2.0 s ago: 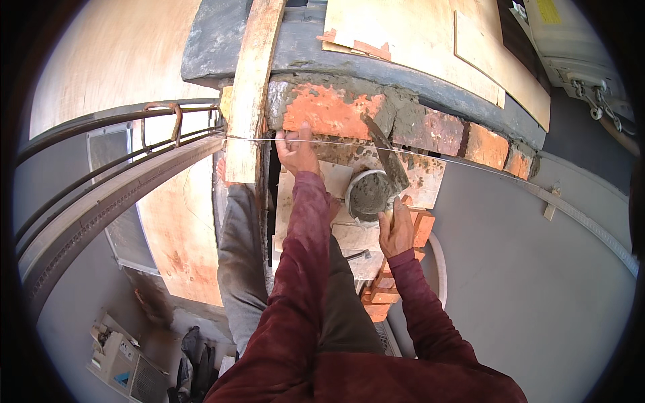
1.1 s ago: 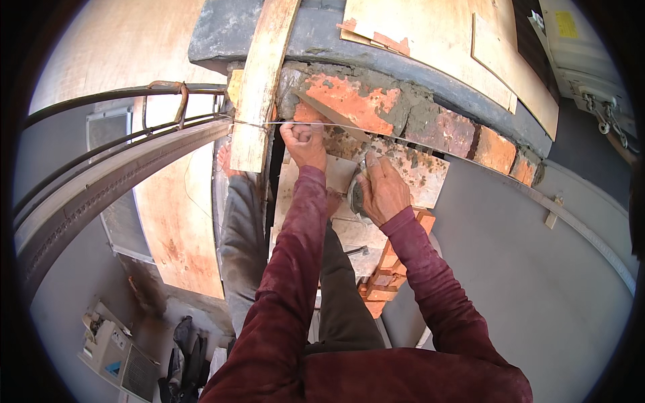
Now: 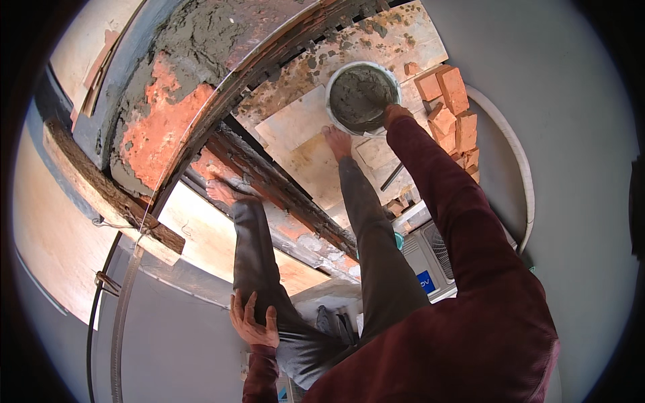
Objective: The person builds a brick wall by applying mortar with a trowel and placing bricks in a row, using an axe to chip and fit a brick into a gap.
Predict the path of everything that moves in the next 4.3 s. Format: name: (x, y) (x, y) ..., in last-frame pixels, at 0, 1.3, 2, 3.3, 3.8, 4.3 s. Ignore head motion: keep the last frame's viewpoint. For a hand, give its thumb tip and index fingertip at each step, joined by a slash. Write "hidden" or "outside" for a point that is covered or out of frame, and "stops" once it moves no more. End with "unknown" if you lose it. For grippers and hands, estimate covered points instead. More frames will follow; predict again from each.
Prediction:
steel trowel with wooden handle: (377, 99) (133, 118) (130, 96) (206, 31) (129, 112) (181, 35)
left hand: (273, 308)/(255, 295) (258, 282)/(244, 272) (253, 282)/(241, 273) (254, 277)/(241, 269) (259, 275)/(247, 267) (259, 275)/(247, 267)
right hand: (385, 117)/(389, 115) (233, 125)/(180, 100) (178, 78)/(140, 72) outside (132, 99)/(169, 76) outside

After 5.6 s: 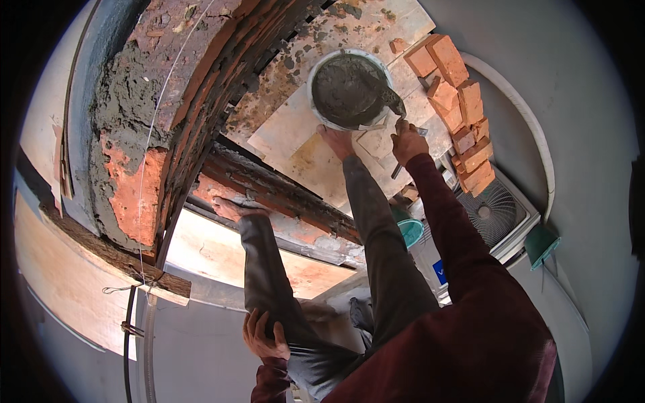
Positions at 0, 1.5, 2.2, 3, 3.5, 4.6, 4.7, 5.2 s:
steel trowel with wooden handle: (394, 104) (239, 285) (88, 262) (87, 238) (65, 289) (80, 312) (84, 297) (89, 319)
left hand: (279, 325)/(266, 316) (233, 301)/(228, 288) (101, 282)/(104, 243) (89, 269)/(97, 219) (142, 294)/(133, 266) (178, 287)/(168, 263) stops
right hand: (393, 136)/(402, 126) (373, 327)/(352, 290) (134, 321)/(117, 294) (88, 269)/(78, 268) (48, 302)/(54, 304) (69, 344)/(67, 334) (66, 331)/(66, 322) (77, 343)/(81, 337)

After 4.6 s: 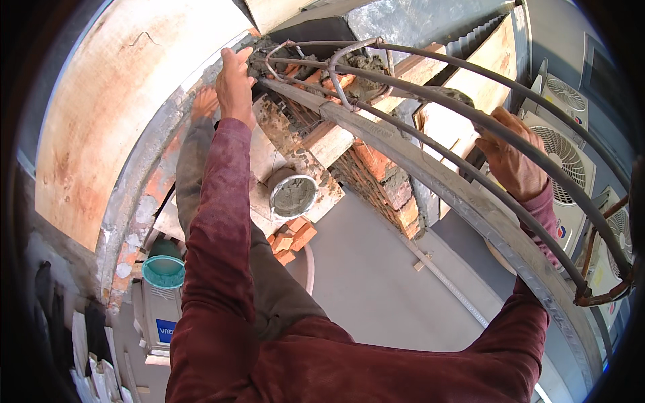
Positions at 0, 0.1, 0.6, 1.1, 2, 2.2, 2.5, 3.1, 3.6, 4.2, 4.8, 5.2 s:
steel trowel with wooden handle: (448, 101) (433, 98) (444, 76) (396, 69) (437, 78) (449, 90) (430, 91) (448, 135) (459, 171) (325, 251) (280, 301) (264, 275)
left hand: (224, 51)/(252, 48) (229, 52)/(256, 49) (230, 53)/(253, 50) (234, 53)/(259, 49) (241, 48)/(262, 46) (235, 50)/(255, 47) (236, 55)/(254, 52) (235, 143)/(229, 133) (253, 279)/(242, 249) (229, 296)/(228, 294) (214, 309)/(208, 304) (224, 177)/(211, 158)
right hand: (484, 133)/(481, 119) (473, 133)/(470, 119) (480, 112)/(474, 87) (439, 88)/(421, 65) (476, 120)/(472, 106) (479, 127)/(477, 114) (471, 124)/(469, 118) (461, 139)/(458, 131) (472, 197)/(468, 190) (321, 277)/(323, 268) (272, 339)/(273, 327) (266, 309)/(266, 297)

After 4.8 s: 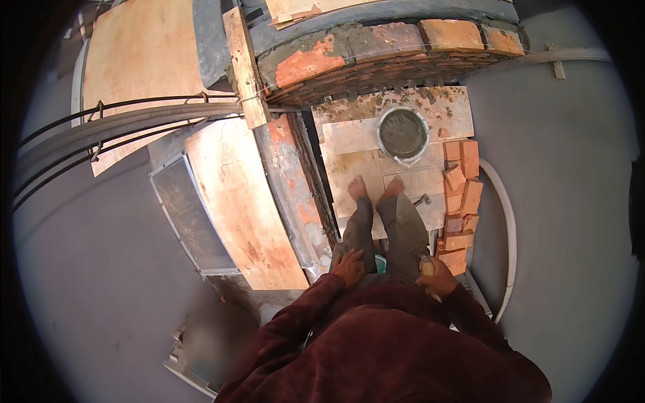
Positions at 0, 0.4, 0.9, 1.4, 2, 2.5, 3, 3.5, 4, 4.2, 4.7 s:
steel trowel with wooden handle: (413, 234) (401, 219) (412, 124) (409, 142) (416, 134) (413, 136) (418, 130) (401, 140) (402, 131) (406, 137) (410, 138)
left hand: (363, 273)/(361, 271) (305, 174)/(294, 172) (261, 108)/(235, 117) (257, 101)/(237, 105) (259, 97)/(237, 102) (258, 98)/(234, 103) (258, 97)/(235, 102) (254, 100)/(233, 103) (257, 97)/(237, 101) (254, 102)/(233, 107) (259, 99)/(238, 101)
right hand: (418, 283)/(422, 268) (418, 251)/(419, 239) (421, 143)/(419, 131) (425, 153)/(427, 150) (424, 145)/(429, 141) (421, 148)/(425, 142) (422, 147)/(427, 144) (406, 155)/(412, 152) (407, 148)/(409, 147) (415, 155)/(418, 153) (416, 156)/(418, 152)

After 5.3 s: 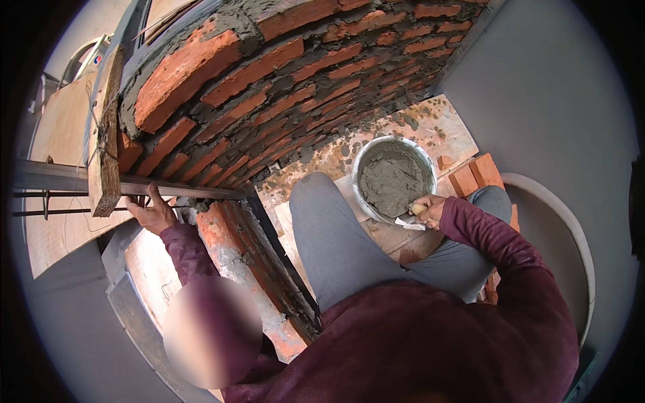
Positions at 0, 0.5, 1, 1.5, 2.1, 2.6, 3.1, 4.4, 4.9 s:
steel trowel with wooden handle: (393, 197) (429, 183) outside outside outside outside (452, 68) (386, 178) (383, 207)
right hand: (416, 222)/(411, 215) (472, 222)/(457, 203) outside outside outside/(439, 4) outside (489, 115)/(493, 104) (402, 196)/(402, 191) (414, 230)/(407, 225)

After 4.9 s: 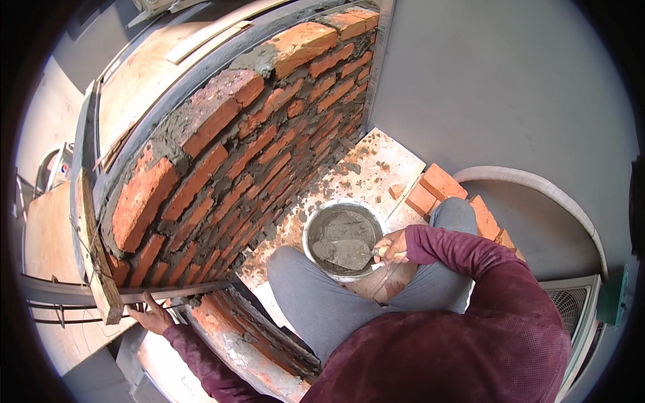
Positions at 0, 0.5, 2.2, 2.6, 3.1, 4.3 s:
steel trowel with wooden handle: (352, 254) (398, 60) (371, 35) (372, 210) (362, 244) (412, 37)
left hand: (143, 291)/(126, 302) (142, 291)/(126, 301) (148, 290)/(133, 299) (138, 287)/(123, 300) (305, 239)/(311, 240) (160, 48)/(159, 56)
right hand: (387, 263)/(379, 261) (414, 81)/(412, 84) (388, 29)/(400, 43) (405, 202)/(397, 191) (381, 247)/(380, 245) (521, 78)/(489, 79)

